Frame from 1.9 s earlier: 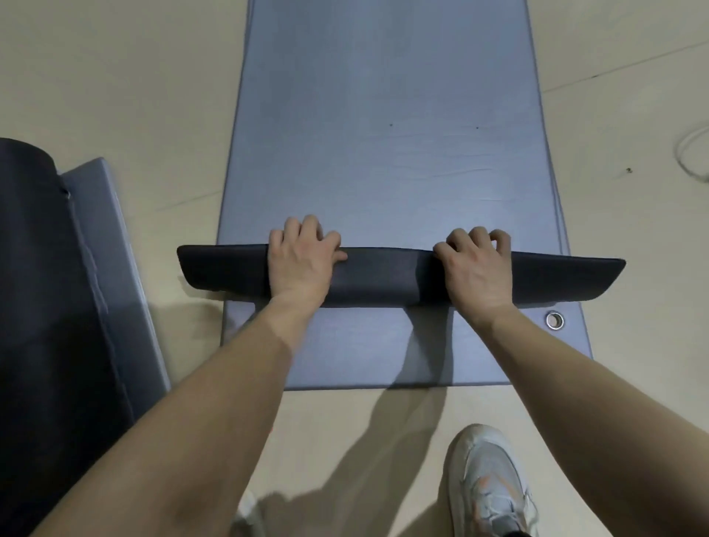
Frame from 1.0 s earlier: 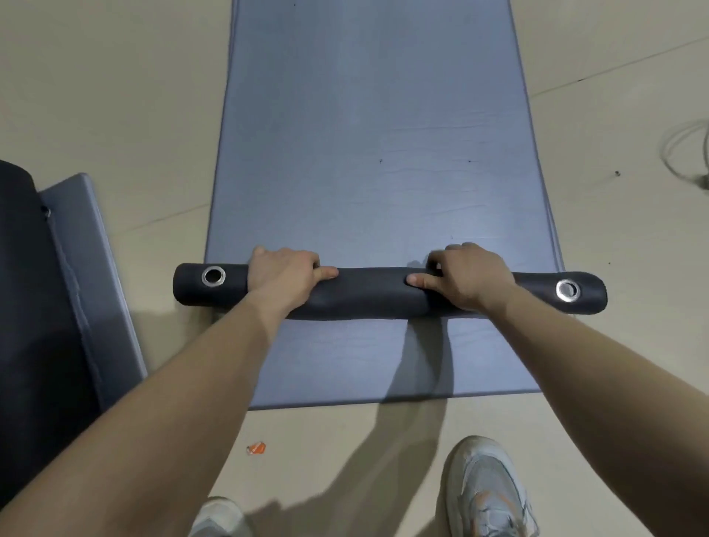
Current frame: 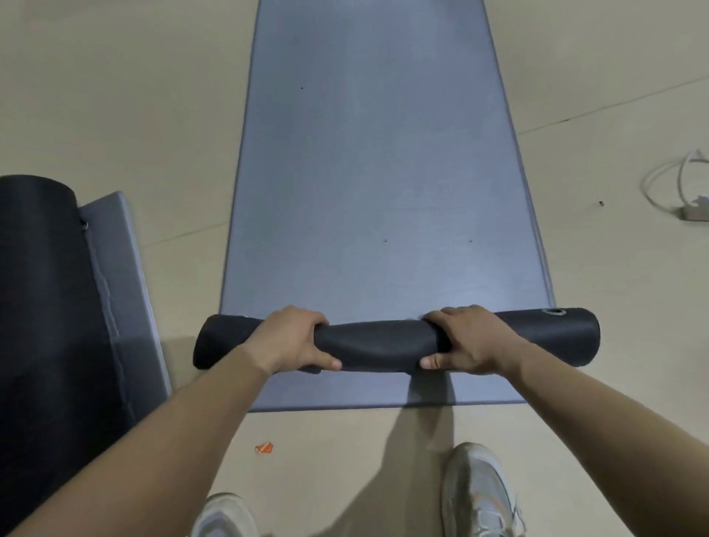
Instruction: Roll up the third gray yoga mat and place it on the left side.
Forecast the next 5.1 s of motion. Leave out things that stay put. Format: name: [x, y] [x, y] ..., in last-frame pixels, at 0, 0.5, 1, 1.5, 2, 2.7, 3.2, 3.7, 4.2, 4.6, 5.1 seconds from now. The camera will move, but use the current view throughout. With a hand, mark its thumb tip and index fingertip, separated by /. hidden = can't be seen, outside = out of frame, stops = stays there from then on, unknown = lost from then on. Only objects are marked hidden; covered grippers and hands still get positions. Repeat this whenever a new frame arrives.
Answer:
gray yoga mat with black underside: [385, 238] [384, 223] [379, 202] [380, 222] [377, 202] [380, 226] [375, 205] [382, 245] [383, 223] [392, 260] [387, 259]
left hand: [340, 365]/[329, 335] [356, 342]/[325, 292] [330, 301]/[327, 247] [333, 336]/[322, 283] [329, 313]/[317, 238] [335, 347]/[333, 282] [339, 307]/[322, 231] [329, 360]/[338, 288] [318, 323]/[314, 246] [316, 361]/[322, 292] [344, 311]/[334, 259]
right hand: [419, 359]/[425, 316] [426, 309]/[426, 278] [418, 298]/[420, 243] [418, 357]/[414, 292] [406, 306]/[408, 237] [417, 347]/[412, 279] [427, 310]/[427, 240] [442, 353]/[436, 283] [422, 329]/[427, 250] [433, 364]/[424, 298] [423, 348]/[427, 262]

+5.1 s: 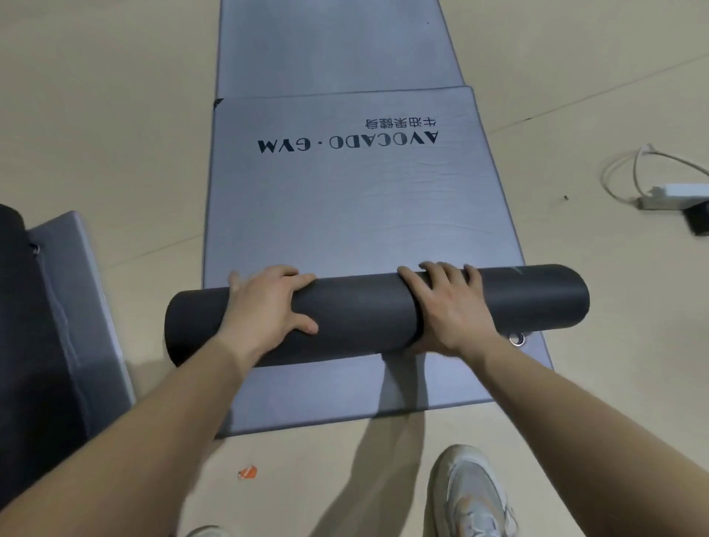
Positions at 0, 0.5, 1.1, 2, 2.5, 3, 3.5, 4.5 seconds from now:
gray yoga mat with black underside: [363, 266] [360, 237] [382, 286] [374, 323] [375, 283] [373, 254] [371, 272] [107, 340]
left hand: [323, 322]/[309, 270] [320, 326]/[302, 246] [318, 352]/[287, 273] [312, 402]/[300, 318] [315, 325]/[285, 247] [325, 290]/[304, 212] [313, 278]/[285, 211] [123, 343]/[43, 300]
right hand: [405, 354]/[403, 266] [414, 309]/[407, 240] [418, 369]/[413, 284] [427, 404]/[415, 301] [422, 343]/[412, 257] [404, 276]/[391, 226] [406, 308]/[410, 239] [56, 412]/[151, 334]

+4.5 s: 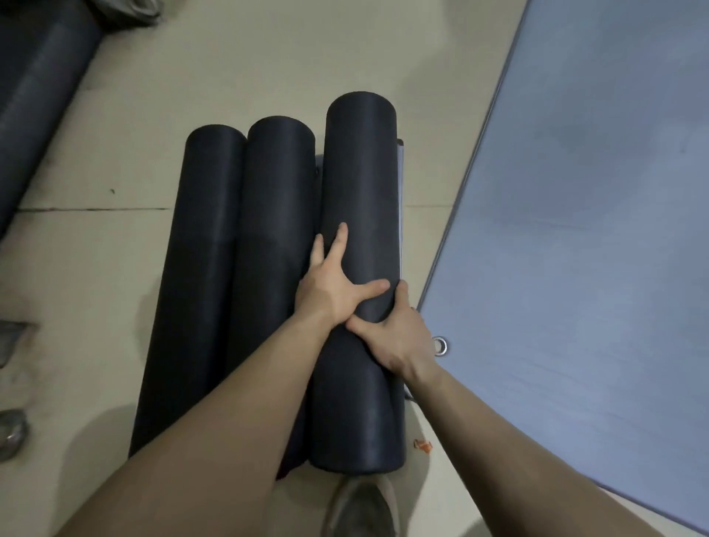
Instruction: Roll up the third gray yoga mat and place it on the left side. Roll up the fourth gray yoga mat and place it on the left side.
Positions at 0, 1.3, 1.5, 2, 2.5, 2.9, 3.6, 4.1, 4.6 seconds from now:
gray yoga mat with black underside: [360, 271] [352, 243] stops
gray yoga mat with black underside: [598, 221] outside outside [708, 257] [684, 294] [675, 287] [671, 265] [680, 282] [680, 266]
left hand: [386, 283]/[342, 221] [538, 459]/[517, 433] [566, 420]/[536, 420] [577, 337]/[568, 333] [554, 424]/[535, 373] [581, 345]/[546, 333] [573, 369]/[570, 309] [578, 388]/[561, 350] [598, 373]/[581, 304]
right hand: [336, 317]/[395, 282] outside outside outside outside outside [663, 389]/[706, 332] outside/[694, 411] outside

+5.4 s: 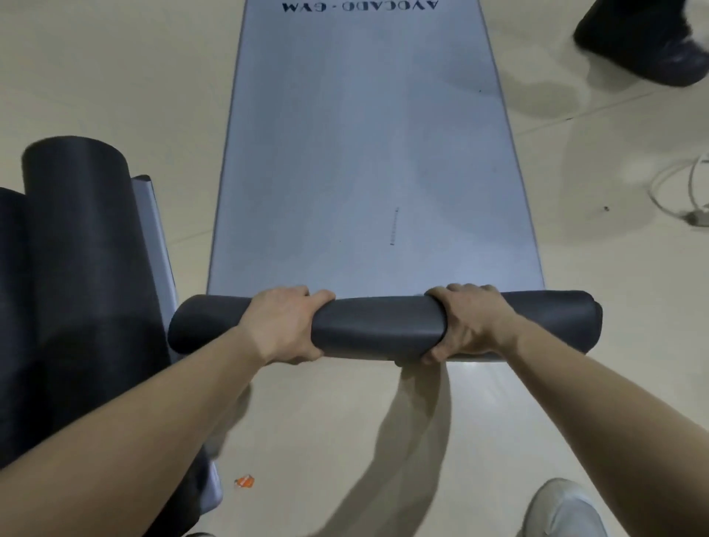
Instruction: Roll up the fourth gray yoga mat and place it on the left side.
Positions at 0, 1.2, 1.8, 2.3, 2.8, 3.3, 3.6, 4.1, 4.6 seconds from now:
gray yoga mat with black underside: [377, 227] [372, 248] [373, 222] [372, 212] [380, 264] [387, 231] [386, 247] [388, 279] [391, 260]
left hand: [321, 349]/[330, 298] [310, 391]/[329, 327] [336, 319]/[317, 249] [324, 316]/[325, 245] [331, 363]/[332, 294] [335, 306]/[314, 231] [319, 333]/[317, 259] [322, 375]/[300, 282] [323, 330]/[317, 253]
right hand: [423, 355]/[426, 298] [428, 382]/[421, 300] [423, 334]/[424, 264] [418, 309]/[416, 244] [414, 380]/[420, 292] [421, 322]/[419, 248] [411, 332]/[407, 264] [419, 365]/[423, 266] [423, 332]/[413, 259]

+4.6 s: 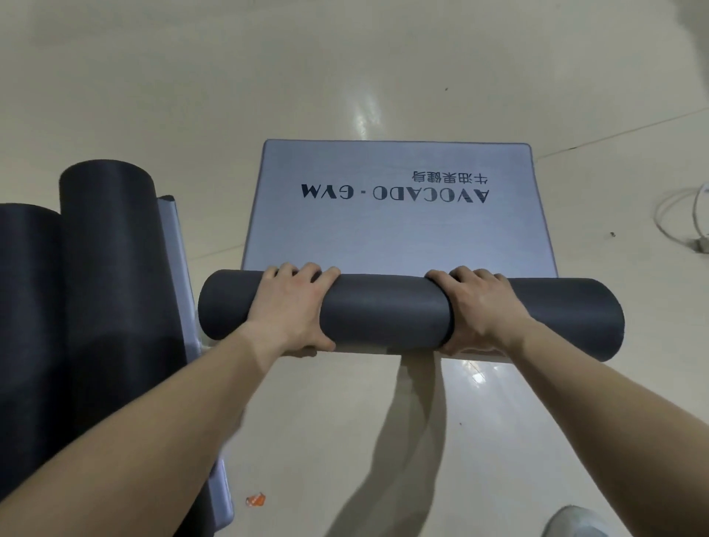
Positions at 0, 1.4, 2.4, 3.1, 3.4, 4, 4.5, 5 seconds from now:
gray yoga mat with black underside: [404, 282] [416, 357] [419, 271] [340, 343] [288, 298] [248, 262] [240, 275] [257, 269]
left hand: [338, 349]/[333, 274] [337, 418]/[338, 331] [357, 301]/[351, 230] [285, 282]/[239, 266] [249, 251]/[211, 230] [312, 345]/[244, 323] [276, 398]/[294, 512] [296, 442]/[353, 487]
right hand: [436, 353]/[425, 281] [437, 455]/[444, 336] [436, 299]/[420, 240] [304, 352]/[348, 306] [251, 302]/[303, 267] [235, 247]/[253, 202] [200, 204]/[174, 156] [202, 177]/[200, 150]

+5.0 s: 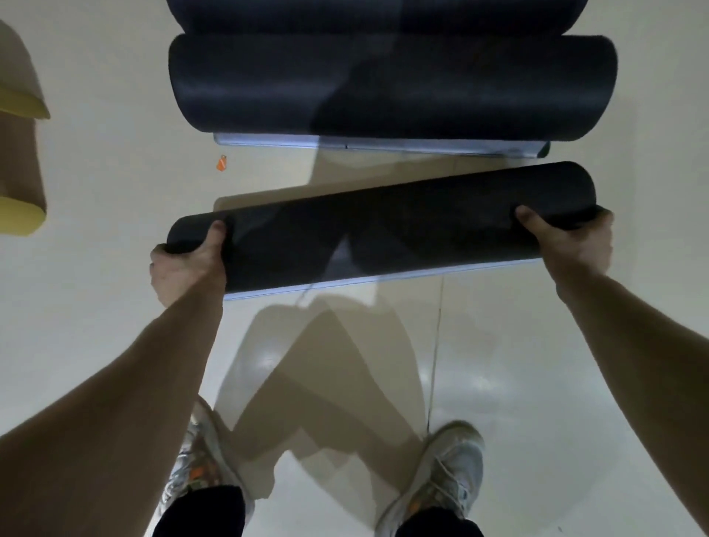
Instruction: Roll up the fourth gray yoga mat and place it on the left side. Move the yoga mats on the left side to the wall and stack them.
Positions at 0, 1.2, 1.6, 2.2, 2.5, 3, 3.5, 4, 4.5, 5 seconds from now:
gray yoga mat with black underside: [388, 230] [377, 232] [363, 237] outside hidden hidden outside outside outside outside
left hand: [216, 217]/[182, 245] [224, 275]/[185, 308] [325, 246]/[350, 264] outside unknown
right hand: [524, 205]/[578, 210] [406, 281]/[378, 184] [395, 266]/[374, 193] outside/[54, 321] unknown

